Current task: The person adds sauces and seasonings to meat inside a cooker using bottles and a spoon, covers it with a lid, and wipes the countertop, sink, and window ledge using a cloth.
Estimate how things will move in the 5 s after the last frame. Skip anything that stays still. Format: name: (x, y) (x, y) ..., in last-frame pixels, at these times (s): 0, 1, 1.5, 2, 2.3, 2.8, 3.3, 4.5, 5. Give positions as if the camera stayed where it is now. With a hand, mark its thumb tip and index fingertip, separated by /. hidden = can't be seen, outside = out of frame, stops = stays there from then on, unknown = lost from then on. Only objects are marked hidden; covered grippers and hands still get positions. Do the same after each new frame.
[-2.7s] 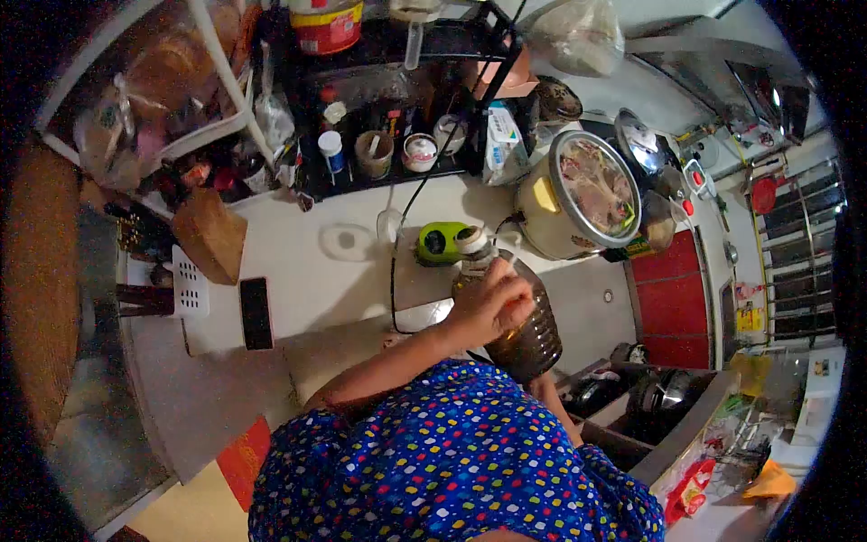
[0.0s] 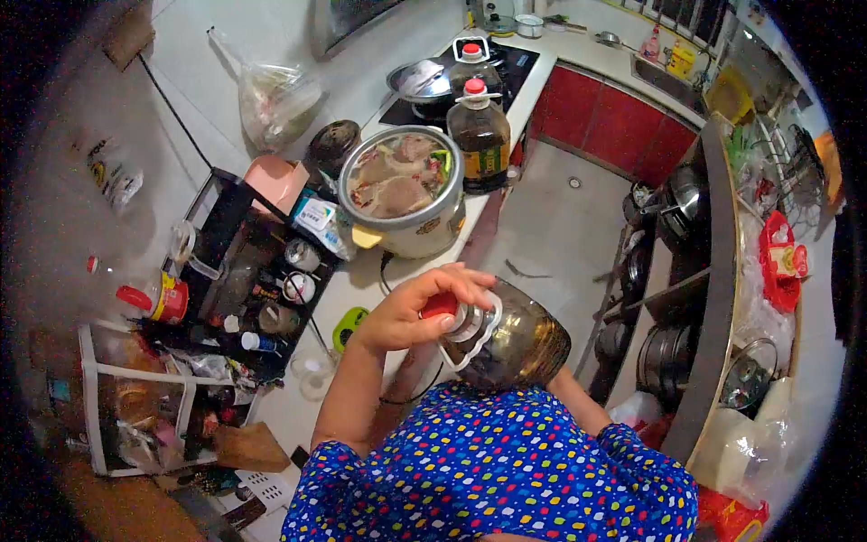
large dark sauce jug with red cap: (507, 336) (535, 271) (504, 232) (504, 223) (508, 238) (534, 257) (568, 240) (579, 234) (582, 204)
red-capped sauce jug with yellow label: (480, 140) (480, 140) (480, 140) (490, 120) (534, 158) (611, 289) (636, 273) (681, 275) (674, 293)
left hand: (455, 324)/(471, 298) (535, 221)/(542, 214) (530, 243)/(532, 241) (525, 238)/(526, 240) (518, 250)/(520, 253) (528, 263)/(531, 264) (573, 255)/(577, 255) (581, 244)/(584, 247) (579, 219)/(581, 221)

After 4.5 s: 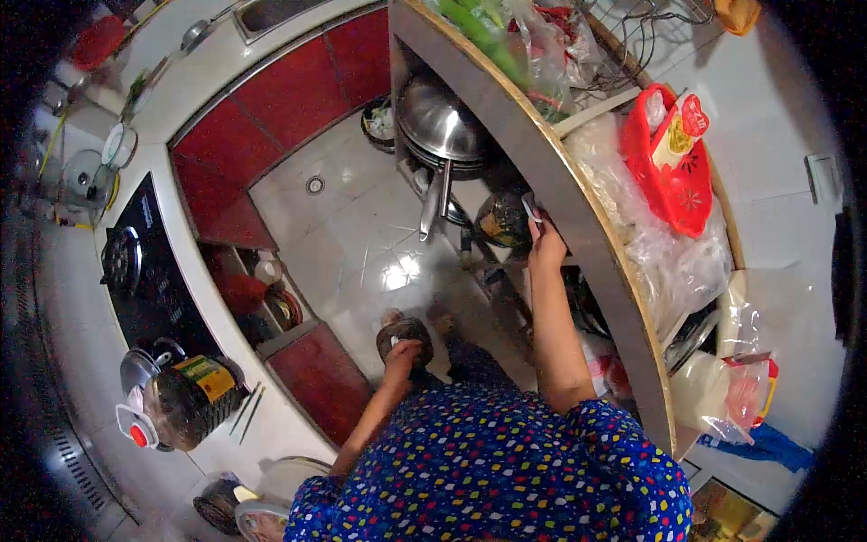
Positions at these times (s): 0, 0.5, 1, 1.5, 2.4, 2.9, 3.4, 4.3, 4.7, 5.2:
large dark sauce jug with red cap: (404, 341) (370, 320) (381, 301) (393, 298) (459, 266) (489, 212) (507, 209) (517, 208) (524, 208) (527, 177)
red-capped sauce jug with yellow label: (509, 220) (513, 218) (522, 192) hidden hidden hidden hidden hidden hidden hidden
left hand: (416, 348)/(421, 342) (389, 340)/(392, 336) (398, 331)/(399, 324) (414, 329)/(414, 324) (504, 319)/(502, 312) (525, 255)/(524, 252) (489, 221)/(484, 190) (543, 227)/(528, 198) (502, 266)/(490, 242) (437, 334)/(432, 324)
right hand: (543, 215)/(540, 209) (484, 218)/(479, 226) (527, 184)/(521, 191) (527, 170)/(521, 175) (491, 299)/(482, 309) (515, 241)/(498, 245) (523, 234)/(503, 231) (509, 297)/(503, 289) (484, 291)/(475, 291) (516, 177)/(515, 178)

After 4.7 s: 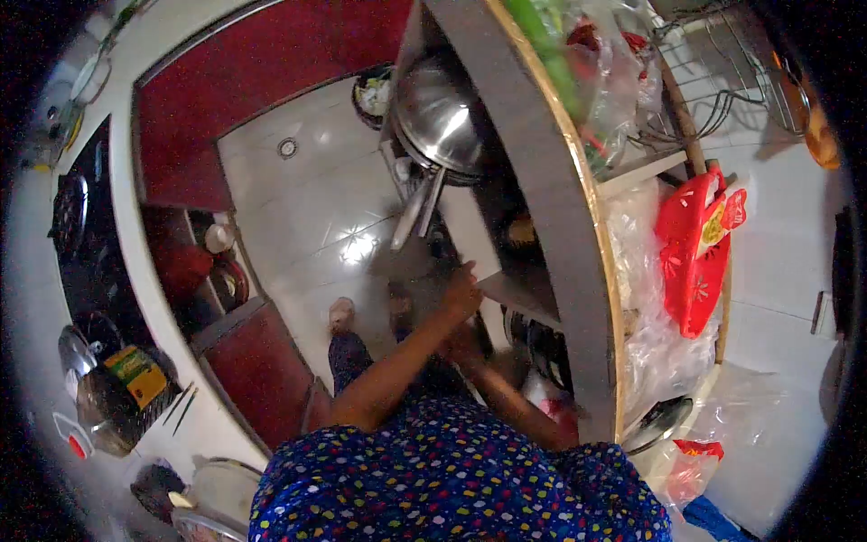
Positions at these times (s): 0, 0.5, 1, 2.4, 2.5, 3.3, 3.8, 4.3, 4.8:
large dark sauce jug with red cap: (519, 233) (530, 198) hidden hidden hidden hidden hidden hidden hidden
red-capped sauce jug with yellow-green label: (119, 398) (119, 398) (119, 398) (119, 398) (119, 398) (118, 397) (139, 393) (354, 318) (462, 268)
left hand: (478, 292)/(471, 261) (391, 352)/(387, 338) (375, 354)/(374, 347) (343, 363)/(340, 352) (304, 364)/(298, 353) unknown
right hand: (454, 320)/(443, 316) (520, 196)/(518, 197) (530, 180)/(530, 184) (495, 224)/(487, 227) (473, 239)/(467, 243) (394, 328)/(387, 318) (368, 354)/(360, 343) (383, 375)/(372, 364) (478, 292)/(466, 286)

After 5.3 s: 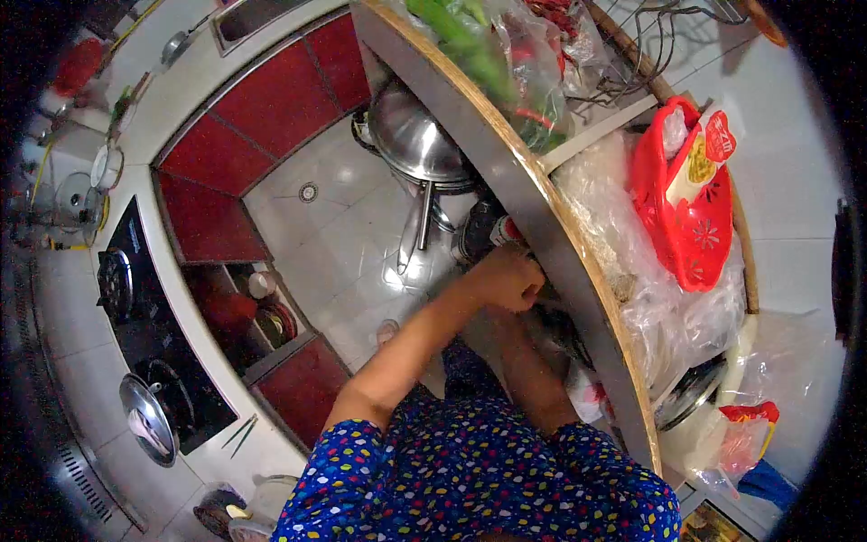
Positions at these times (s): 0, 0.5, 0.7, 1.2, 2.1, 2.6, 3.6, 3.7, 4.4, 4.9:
red-capped sauce jug with yellow-green label: (485, 234) (498, 236) (504, 235) (509, 228) hidden hidden hidden hidden hidden hidden
steel wok with long handle: (416, 134) (416, 134) (416, 134) (420, 135) (432, 125) stops
left hand: (530, 300)/(528, 291) (532, 296)/(536, 285) (458, 258)/(453, 242) (454, 241)/(446, 236) (448, 322)/(444, 312) (370, 401)/(362, 392) (429, 520)/(424, 519) outside outside outside
right hand: (509, 263)/(496, 258) (515, 254)/(500, 248) (524, 245)/(508, 238) (531, 249)/(513, 241) (473, 288)/(467, 295) (359, 345)/(361, 348) (406, 376)/(397, 373) (407, 359)/(398, 357) (415, 489)/(406, 481) (442, 463)/(431, 451)

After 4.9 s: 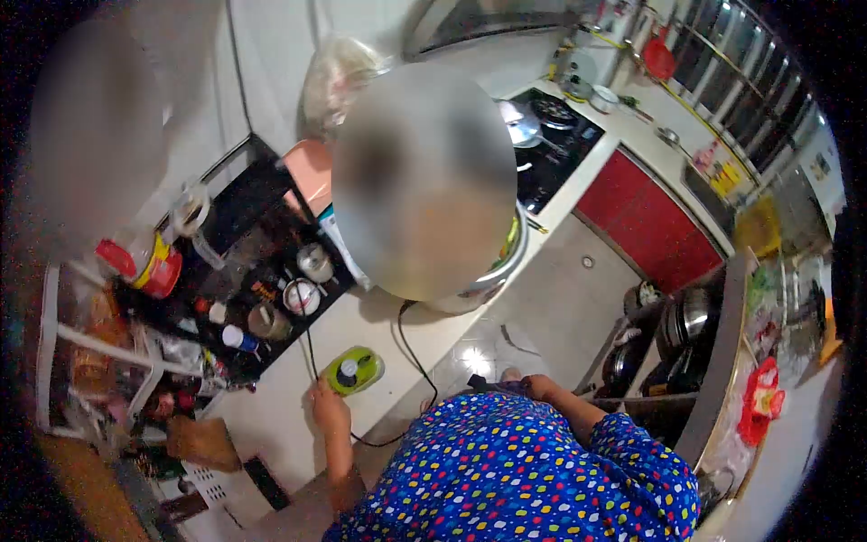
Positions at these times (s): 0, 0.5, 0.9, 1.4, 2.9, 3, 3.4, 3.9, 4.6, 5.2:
steel lid with a cloth on top: (519, 123) (519, 123) (519, 123) (505, 118) (546, 180) (542, 180) (530, 183) (527, 173) stops
steel ladle: (553, 147) (553, 147) (553, 147) (553, 147) (553, 147) (553, 147) (553, 147) (553, 147) (533, 94) (550, 140)
left hand: (336, 395)/(325, 372) (355, 393)/(336, 381) (392, 414)/(362, 405) (441, 403)/(421, 390) (483, 373)/(467, 360) (480, 374)/(465, 360) (495, 367)/(478, 358) (510, 372)/(493, 365) (443, 371)/(432, 369) (339, 388)/(336, 385)
right hand: (522, 399)/(521, 387) (541, 296)/(537, 295) (544, 156)/(539, 152) (515, 118)/(511, 104) (548, 183)/(539, 171) (542, 185)/(534, 172) (526, 192)/(518, 177) (567, 130)/(552, 121) (561, 109)/(555, 106) (600, 153)/(588, 152)

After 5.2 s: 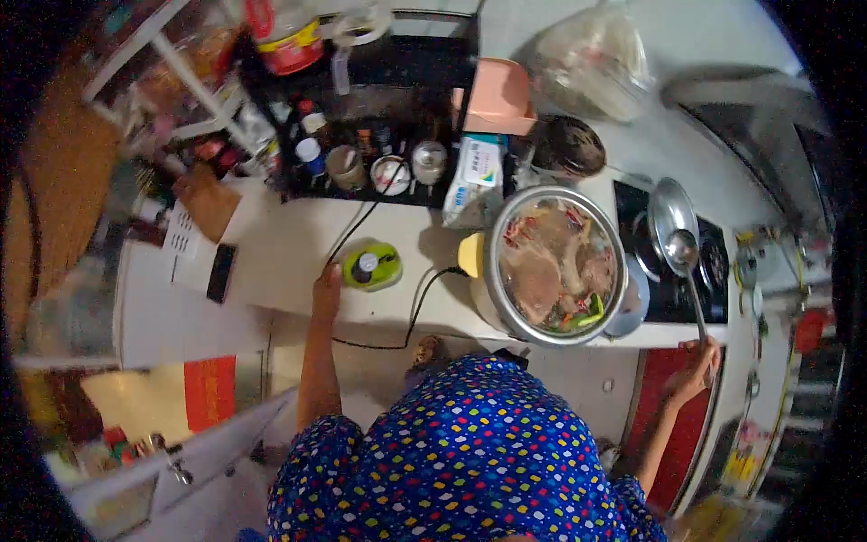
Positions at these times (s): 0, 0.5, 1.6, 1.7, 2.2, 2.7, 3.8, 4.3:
green sauce dispenser with clear flip lid: (370, 267) (402, 282) (515, 226) (530, 228) (546, 218) (557, 216) (570, 218) (549, 207)
steel ladle: (692, 291) (688, 289) (680, 249) (678, 254) (668, 250) (667, 250) (663, 255) (660, 263)
left hand: (338, 268)/(341, 264) (367, 292)/(374, 284) (465, 172)/(475, 176) (491, 170)/(496, 176) (536, 161)/(521, 163) (555, 161)/(533, 157) (570, 163)/(550, 161) (532, 146)/(527, 153)
right hand: (714, 346)/(707, 335) (717, 343)/(712, 330) (740, 263)/(724, 268) (732, 261)/(718, 266) (718, 252)/(703, 260) (718, 251)/(703, 259) (717, 255)/(702, 262) (710, 266)/(696, 269)

